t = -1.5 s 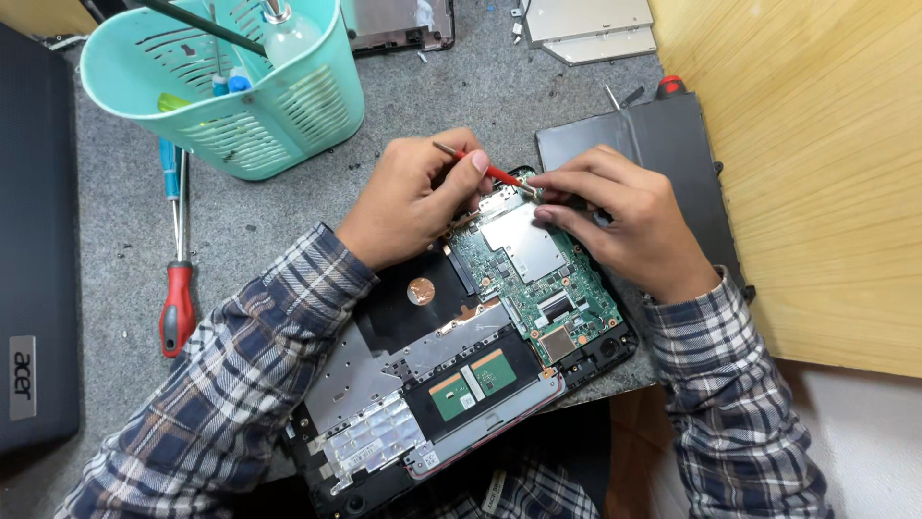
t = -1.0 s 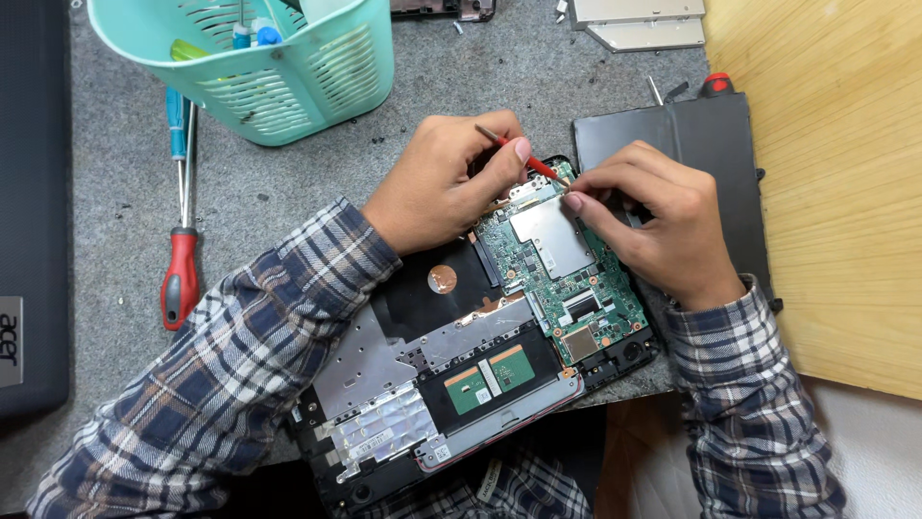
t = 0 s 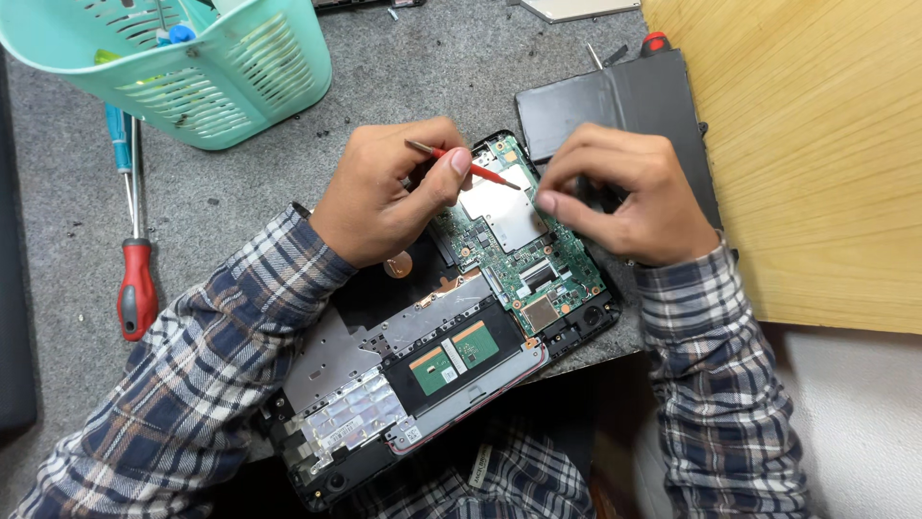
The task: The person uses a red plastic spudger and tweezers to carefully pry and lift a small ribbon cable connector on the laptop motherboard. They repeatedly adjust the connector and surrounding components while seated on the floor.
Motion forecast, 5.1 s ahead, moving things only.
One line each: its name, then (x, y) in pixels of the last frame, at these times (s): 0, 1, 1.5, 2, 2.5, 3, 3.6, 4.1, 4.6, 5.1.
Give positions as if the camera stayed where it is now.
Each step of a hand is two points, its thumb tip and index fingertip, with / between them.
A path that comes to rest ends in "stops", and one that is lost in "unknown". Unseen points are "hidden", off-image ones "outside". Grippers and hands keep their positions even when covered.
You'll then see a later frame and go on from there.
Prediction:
thin red precision screwdriver: (465, 166) (513, 230) (516, 232) (518, 232) (519, 232) (522, 234) (573, 225) (591, 217) (595, 221) (580, 216)
left hand: (466, 155)/(463, 181) (519, 231)/(516, 236) (522, 236)/(510, 237) (523, 234)/(506, 236) (524, 235)/(508, 237) (524, 235)/(511, 239) (568, 237)/(554, 219) (586, 224)/(591, 219) (608, 232)/(606, 233) (589, 229)/(631, 216)
right hand: (534, 192)/(546, 198) (549, 246)/(562, 249) (561, 225)/(571, 229) (552, 233)/(562, 236) (548, 240)/(559, 236) (551, 239)/(559, 236) (563, 241)/(580, 238) (564, 240)/(580, 232) (557, 232)/(589, 235) (563, 238)/(584, 237)

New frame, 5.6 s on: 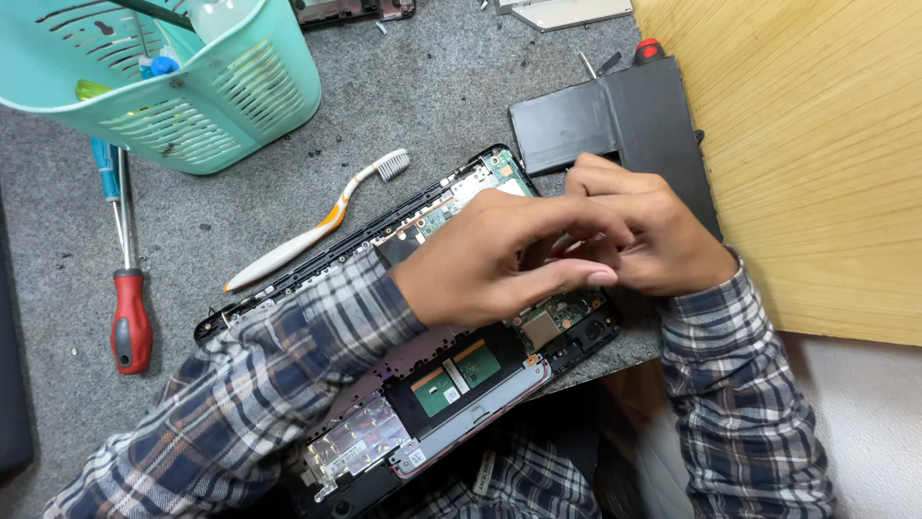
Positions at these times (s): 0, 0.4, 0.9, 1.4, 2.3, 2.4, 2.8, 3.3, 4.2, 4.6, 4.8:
thin red precision screwdriver: (583, 244) (576, 241) (589, 248) (580, 248) (582, 250) (580, 246) (435, 210) (268, 227) (270, 244) (267, 246) (262, 247)
left hand: (609, 280)/(623, 247) (604, 272)/(611, 250) (596, 257)/(560, 242) (584, 256)/(564, 246) (580, 268)/(556, 259) (570, 263)/(553, 254) (450, 216)/(424, 224) (263, 219)/(283, 245) (268, 230)/(283, 267) (263, 234)/(279, 271) (258, 235)/(273, 272)
right hand: (564, 269)/(568, 254) (560, 253)/(600, 255) (562, 251)/(591, 253) (547, 241)/(599, 254) (575, 245)/(590, 282) (569, 245)/(583, 272) (570, 238)/(556, 235) (559, 253)/(540, 248) (567, 258)/(546, 233) (549, 245)/(541, 249) (567, 263)/(559, 260)

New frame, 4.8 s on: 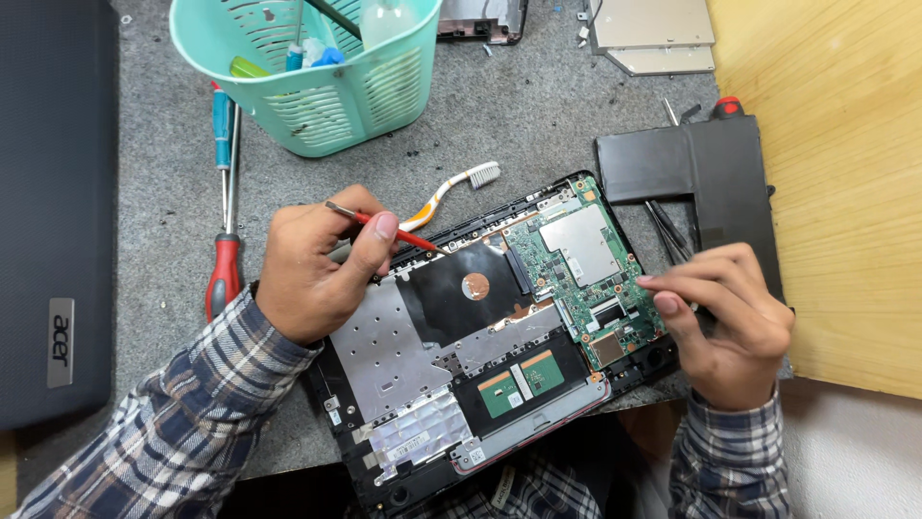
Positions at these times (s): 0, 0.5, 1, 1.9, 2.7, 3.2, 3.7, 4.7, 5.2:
thin red precision screwdriver: (388, 229) (384, 231) (384, 235) (507, 310) (633, 335) (634, 294) (603, 326) (600, 335) (601, 337)
left hand: (391, 217)/(389, 254) (389, 218)/(386, 253) (390, 221)/(387, 254) (502, 322)/(510, 300) (625, 347)/(620, 329) (643, 291)/(618, 289) (602, 335)/(603, 337) (602, 336)/(609, 341) (604, 336)/(610, 344)
right hand: (659, 286)/(647, 282) (658, 331)/(655, 312) (659, 308)/(655, 303) (663, 311)/(656, 302) (662, 319)/(658, 303) (669, 317)/(656, 300) (653, 315)/(662, 310) (656, 317)/(658, 306) (661, 314)/(661, 313)

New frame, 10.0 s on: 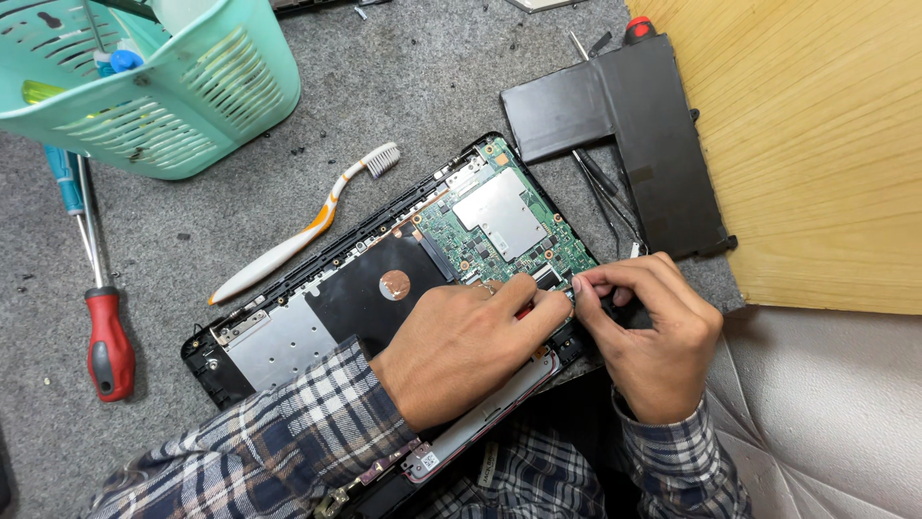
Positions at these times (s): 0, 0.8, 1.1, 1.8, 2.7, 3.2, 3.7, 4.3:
right hand: (579, 270)/(581, 279) (588, 289)/(584, 281) (588, 290)/(575, 281) (593, 285)/(582, 274) (598, 286)/(581, 275) (598, 284)/(586, 268) (581, 284)/(577, 267) (588, 275)/(581, 266)

